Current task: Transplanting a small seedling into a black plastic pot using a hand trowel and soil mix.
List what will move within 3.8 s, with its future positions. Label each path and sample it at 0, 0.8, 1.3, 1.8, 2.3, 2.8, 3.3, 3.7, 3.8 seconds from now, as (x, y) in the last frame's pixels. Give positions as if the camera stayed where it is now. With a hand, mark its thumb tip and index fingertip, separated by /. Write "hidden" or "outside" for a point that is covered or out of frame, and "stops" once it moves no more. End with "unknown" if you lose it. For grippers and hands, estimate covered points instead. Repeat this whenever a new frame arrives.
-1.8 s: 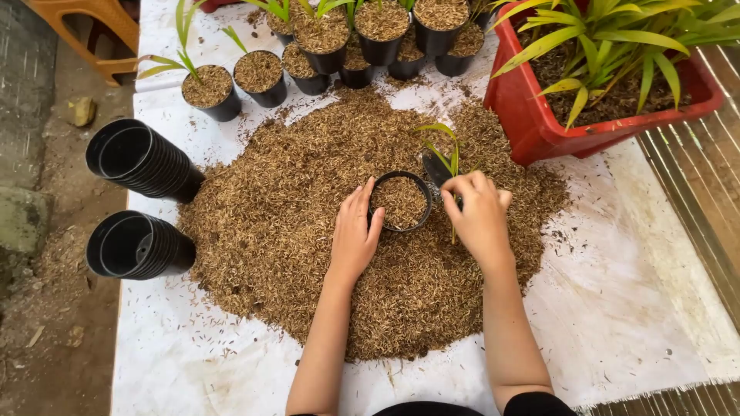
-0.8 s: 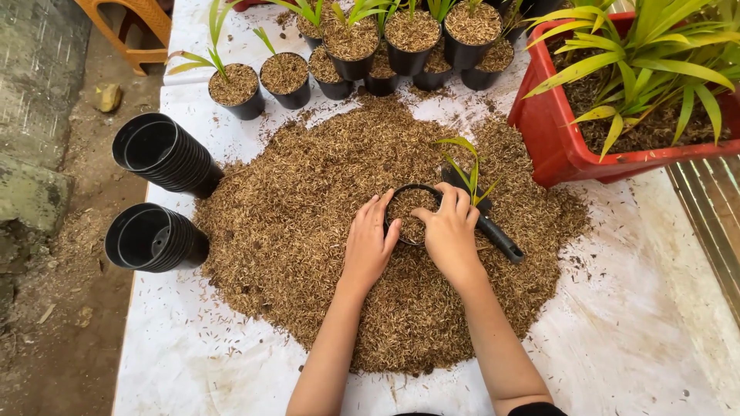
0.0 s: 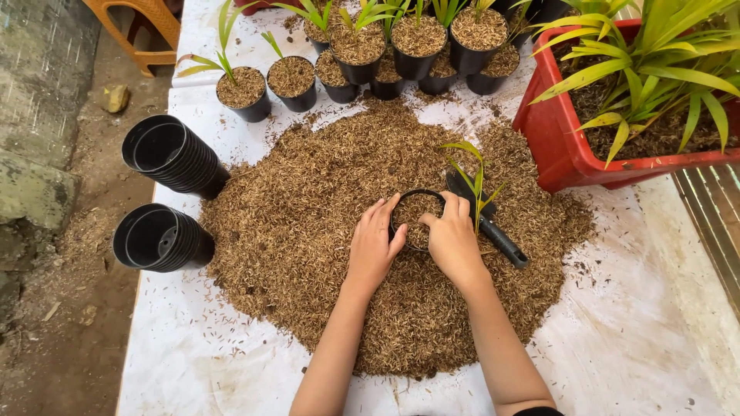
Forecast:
left hand: (406, 224)/(397, 196) (407, 228)/(399, 198) (409, 231)/(403, 201) (414, 236)/(409, 205) (412, 234)/(407, 203) (417, 234)/(419, 224) (423, 222)/(414, 223) (429, 234)/(417, 227) (430, 236)/(415, 227)

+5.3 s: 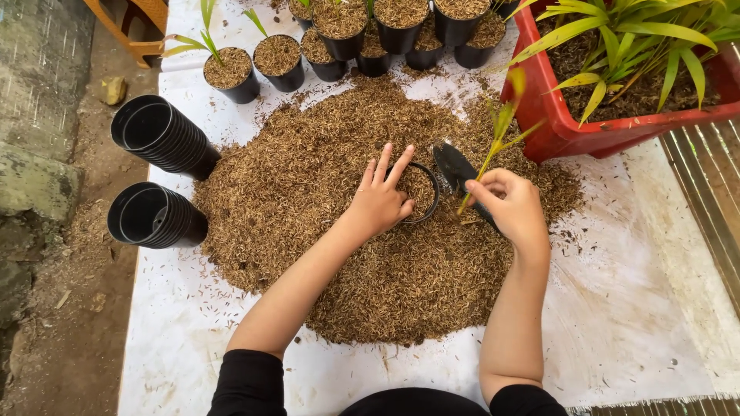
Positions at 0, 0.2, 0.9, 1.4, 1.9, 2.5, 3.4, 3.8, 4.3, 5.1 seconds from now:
small green seedling: (497, 144) (501, 150) (474, 153) (413, 166) (417, 166) (419, 144) (473, 140) (506, 133) (483, 133) (439, 158)
left hand: (414, 205)/(402, 201) (413, 205)/(402, 201) (411, 204)/(399, 199) (405, 206)/(399, 195) (399, 211)/(395, 189) (404, 222)/(398, 195) (406, 200)/(400, 198) (402, 202)/(399, 198) stops
right hand: (466, 185)/(470, 192) (446, 171)/(454, 173) (428, 185)/(434, 184) (414, 194)/(413, 180) (408, 188)/(411, 182) (409, 182)/(412, 185) (441, 164)/(438, 166) (474, 164)/(470, 162) (451, 167)/(451, 167) (415, 172)/(425, 174)

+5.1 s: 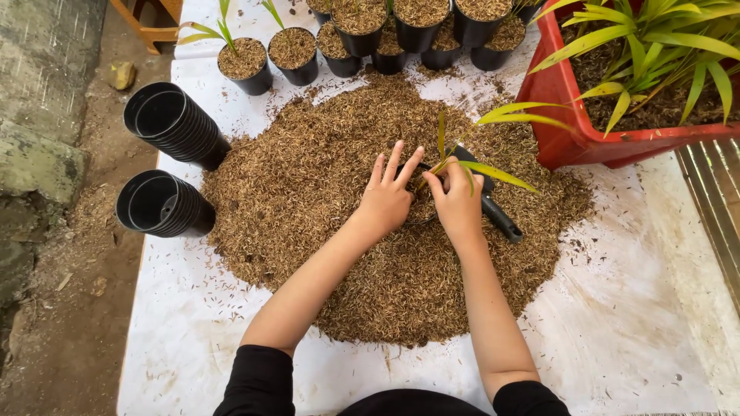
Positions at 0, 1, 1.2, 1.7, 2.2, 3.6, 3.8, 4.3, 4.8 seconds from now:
black hand trowel: (484, 198) (484, 198) (484, 198) (484, 198) (484, 198) (484, 198) (475, 190) (482, 195) (502, 171)
small green seedling: (451, 159) (434, 178) (428, 183) (425, 175) (423, 177) (416, 167) (419, 169) (420, 176) (424, 176)
left hand: (410, 201)/(406, 191) (410, 199)/(413, 189) (409, 198)/(414, 186) (406, 201)/(406, 200) (398, 191)/(412, 190) (407, 192)/(402, 179) (415, 185)/(407, 179) (413, 190)/(408, 191) (418, 191)/(411, 191)
right hand: (427, 172)/(437, 175) (423, 191)/(423, 191) (432, 185)/(430, 188) (415, 195)/(419, 184) (421, 189)/(420, 187) (437, 180)/(433, 170) (473, 195)/(479, 189) (494, 229)/(504, 213) (544, 172)/(534, 167)

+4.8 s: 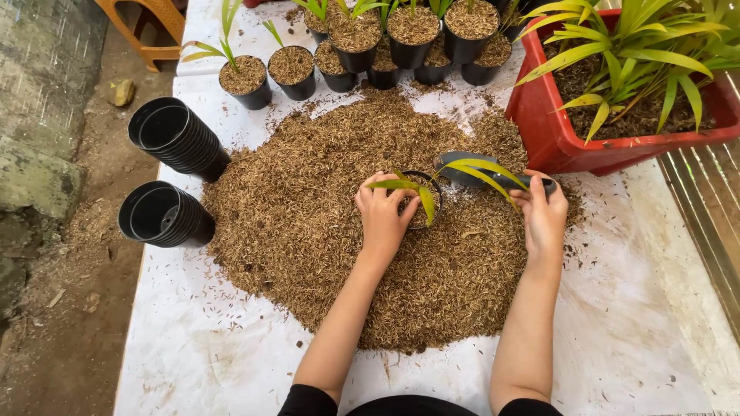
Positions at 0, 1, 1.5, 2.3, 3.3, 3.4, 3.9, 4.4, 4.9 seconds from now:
black hand trowel: (496, 176) (513, 203) (517, 210) (501, 184) (487, 221) (491, 218) (533, 192) (509, 198) (510, 206)
right hand: (536, 179)/(527, 174) (581, 185)/(553, 180) (588, 190)/(556, 186) (565, 191)/(552, 176) (514, 198)/(522, 194) (519, 195)/(526, 192) (574, 183)/(577, 184) (548, 184)/(547, 186) (547, 187)/(543, 192)

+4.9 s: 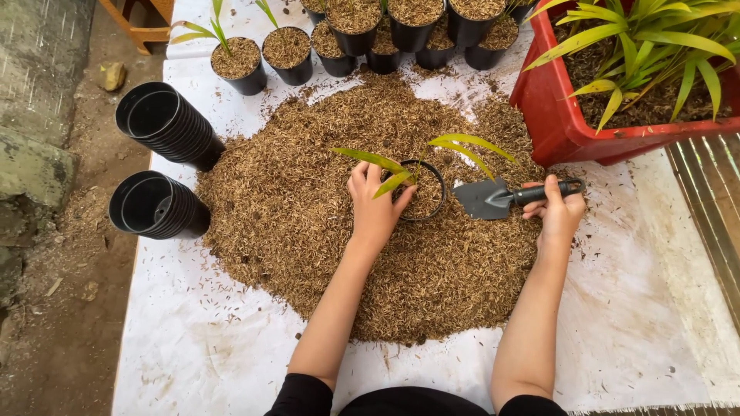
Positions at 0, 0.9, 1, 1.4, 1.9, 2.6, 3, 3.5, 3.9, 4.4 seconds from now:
black hand trowel: (513, 196) (493, 171) (489, 169) (486, 169) (502, 172) (529, 195) (520, 195) (496, 208) (511, 206) (520, 202)
left hand: (411, 188)/(401, 188) (405, 185)/(396, 184) (406, 185)/(397, 184) (407, 186)/(395, 185) (409, 185)/(398, 185) (397, 216)/(376, 188) (418, 253)/(379, 190) (414, 251)/(377, 188) (419, 245)/(377, 189) (411, 228)/(377, 186)
right hand: (552, 177)/(547, 182) (549, 167)/(540, 168) (545, 166)/(538, 168) (536, 169)/(536, 166) (559, 171)/(559, 169) (578, 178)/(574, 182) (572, 176)/(561, 179) (526, 180)/(517, 186) (550, 180)/(536, 185) (582, 179)/(561, 183)

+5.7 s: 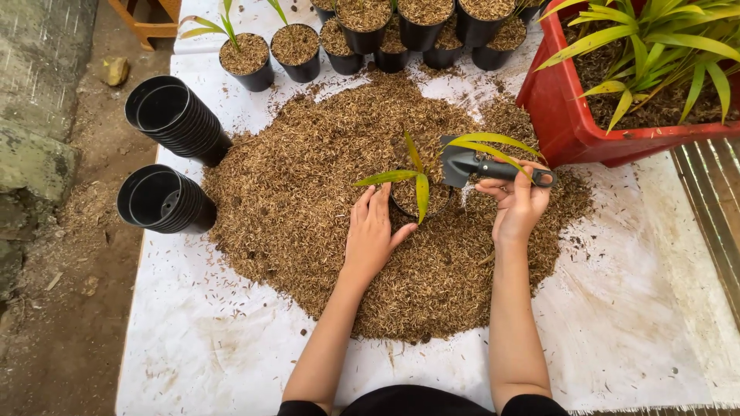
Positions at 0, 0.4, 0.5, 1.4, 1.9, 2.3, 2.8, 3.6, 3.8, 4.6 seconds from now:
black hand trowel: (484, 168) (502, 165) (506, 165) (524, 180) (502, 224) (516, 207) (521, 191) (497, 146) (472, 129) (534, 166)
left hand: (418, 226)/(386, 184) (418, 227)/(388, 184) (418, 227)/(389, 184) (418, 227)/(388, 187) (413, 222)/(388, 185) (416, 222)/(386, 182) (414, 210)/(387, 178) stops
right hand: (532, 169)/(525, 168) (552, 174)/(545, 168) (556, 176)/(551, 169) (588, 176)/(571, 178) (546, 198)/(535, 197) (568, 186)/(558, 184) (584, 182)/(571, 178) (531, 163)/(536, 157) (490, 144)/(493, 131) (563, 166)/(568, 163)

